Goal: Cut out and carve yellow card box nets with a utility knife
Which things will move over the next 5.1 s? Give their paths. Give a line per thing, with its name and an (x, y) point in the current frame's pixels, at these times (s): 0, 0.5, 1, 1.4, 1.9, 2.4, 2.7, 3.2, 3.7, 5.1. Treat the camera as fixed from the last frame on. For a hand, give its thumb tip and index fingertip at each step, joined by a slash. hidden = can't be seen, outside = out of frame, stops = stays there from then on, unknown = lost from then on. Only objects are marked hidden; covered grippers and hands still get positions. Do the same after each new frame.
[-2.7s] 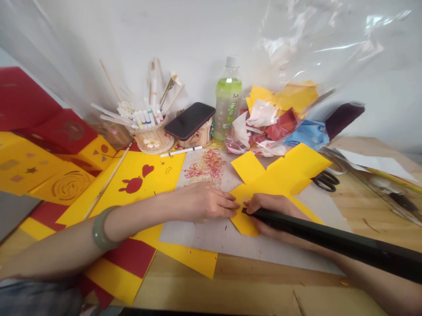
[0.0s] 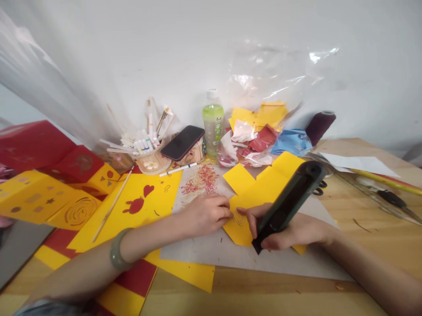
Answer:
black utility knife: (290, 200) (280, 199) (277, 200) (277, 194) (319, 166) (306, 171) (319, 174) (290, 191) (286, 200) (287, 200)
yellow card box net with spiral carving: (262, 190) (259, 188) (257, 191) (257, 191) (275, 205) (275, 205) (275, 205) (260, 186) (255, 186) (260, 184)
left hand: (228, 215)/(227, 218) (228, 216)/(227, 220) (225, 217)/(225, 222) (221, 202)/(229, 204) (238, 163)/(250, 163) (265, 59)/(260, 68) (257, 74)/(272, 66) (223, 218)/(228, 205) (224, 221)/(228, 205) (217, 219)/(232, 209)
right hand: (265, 250)/(260, 241) (261, 246)/(254, 241) (261, 246)/(255, 242) (260, 239)/(256, 231) (289, 185)/(284, 181) (277, 192)/(270, 188) (263, 193)/(261, 189) (238, 204)/(238, 203) (232, 207)/(232, 204) (236, 211)/(234, 207)

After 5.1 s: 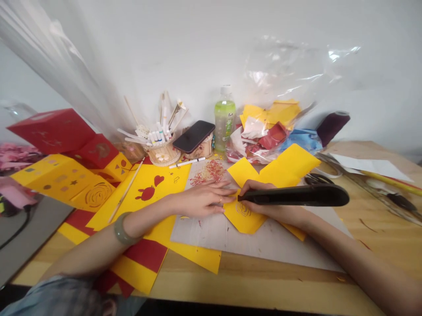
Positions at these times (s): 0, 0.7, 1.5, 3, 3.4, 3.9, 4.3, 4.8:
black utility knife: (295, 196) (294, 196) (305, 206) (303, 190) (299, 188) (295, 190) (296, 193) (297, 194)
yellow card box net with spiral carving: (269, 180) (264, 185) (231, 182) (232, 179) stops
left hand: (225, 211)/(239, 202) (229, 231)/(233, 222) (240, 221)/(238, 218) (236, 206)/(236, 207) (236, 205)/(236, 206) (236, 208)/(232, 209) stops
right hand: (244, 204)/(242, 200) (246, 217)/(245, 214) (247, 210)/(247, 207) (250, 200)/(248, 196) (251, 205)/(250, 201) (248, 208)/(247, 203) stops

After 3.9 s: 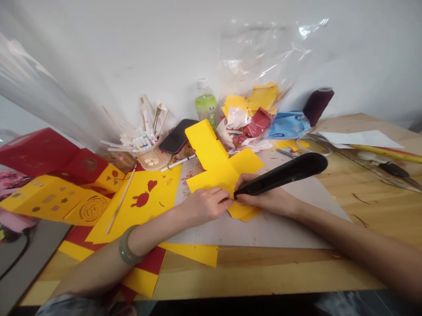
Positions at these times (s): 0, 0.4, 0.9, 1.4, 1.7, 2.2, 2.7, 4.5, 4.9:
black utility knife: (282, 175) (283, 177) (284, 178) (315, 168) (331, 173) (272, 189) (269, 173) (264, 220) (263, 220)
right hand: (239, 199)/(238, 194) (237, 200)/(236, 195) (237, 200)/(237, 196) (248, 172)/(249, 168) (262, 166)/(267, 153) (282, 157)/(260, 149) (278, 183)/(273, 176) (275, 230)/(257, 207) (273, 231)/(258, 207)

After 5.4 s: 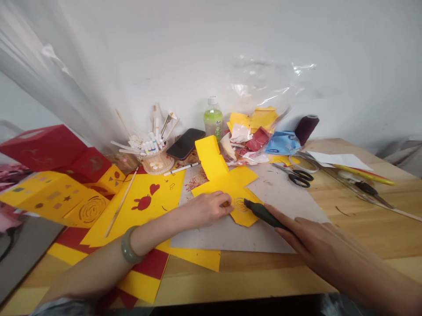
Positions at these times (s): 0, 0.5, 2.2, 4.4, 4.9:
black utility knife: (265, 215) (299, 192) (285, 179) hidden (305, 186)
left hand: (231, 210)/(230, 209) (231, 204)/(231, 201) (271, 65)/(273, 72) unknown
right hand: (277, 229)/(263, 205) (301, 202)/(299, 185) (285, 181)/(279, 170) unknown

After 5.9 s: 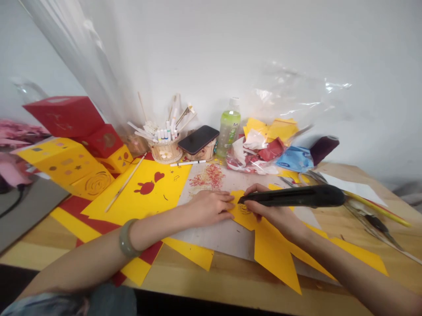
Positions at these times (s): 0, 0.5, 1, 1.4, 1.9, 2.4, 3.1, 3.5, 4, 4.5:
black utility knife: (293, 197) (297, 223) (295, 234) (295, 246) (299, 253) (308, 249) (309, 226) (321, 200) (294, 201) (303, 218)
left hand: (233, 216)/(234, 208) (233, 217)/(233, 206) (235, 217)/(233, 205) (235, 215)/(232, 206) (234, 217)/(229, 209) (234, 217)/(230, 208) (233, 216)/(231, 208) (235, 220)/(232, 207) (237, 230)/(233, 213) (237, 236)/(237, 232)
right hand: (246, 201)/(246, 199) (244, 207)/(247, 206) (242, 210)/(245, 210) (241, 212)/(243, 210) (242, 216)/(244, 214) (251, 221)/(249, 222) (254, 222)/(253, 222) (259, 203)/(260, 201) (243, 209)/(242, 206) (245, 219)/(246, 217)

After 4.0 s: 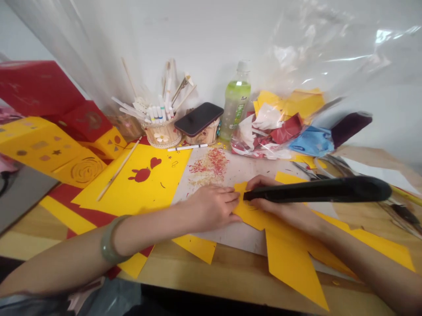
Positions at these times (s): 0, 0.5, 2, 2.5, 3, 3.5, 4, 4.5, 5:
black utility knife: (318, 190) (331, 213) (327, 220) (324, 246) (324, 254) (321, 258) (322, 235) (313, 218) (314, 222)
yellow card box net with spiral carving: (289, 224) (292, 220) (290, 219) (289, 218) (288, 218) (288, 218) (287, 215) (281, 206) (282, 207)
left hand: (243, 221)/(239, 202) (243, 228)/(243, 223) (244, 228)/(243, 224) (246, 230)/(246, 219) (247, 231)/(247, 217) (244, 227)/(243, 218) (245, 227)/(247, 211) (241, 216)/(243, 203) (241, 216)/(242, 202)
right hand: (251, 199)/(250, 196) (254, 211)/(255, 208) (256, 217)/(257, 218) (256, 222)/(257, 221) (257, 225)/(259, 227) (257, 227)/(261, 231) (259, 214)/(261, 211) (251, 208)/(252, 205) (251, 209)/(251, 208)

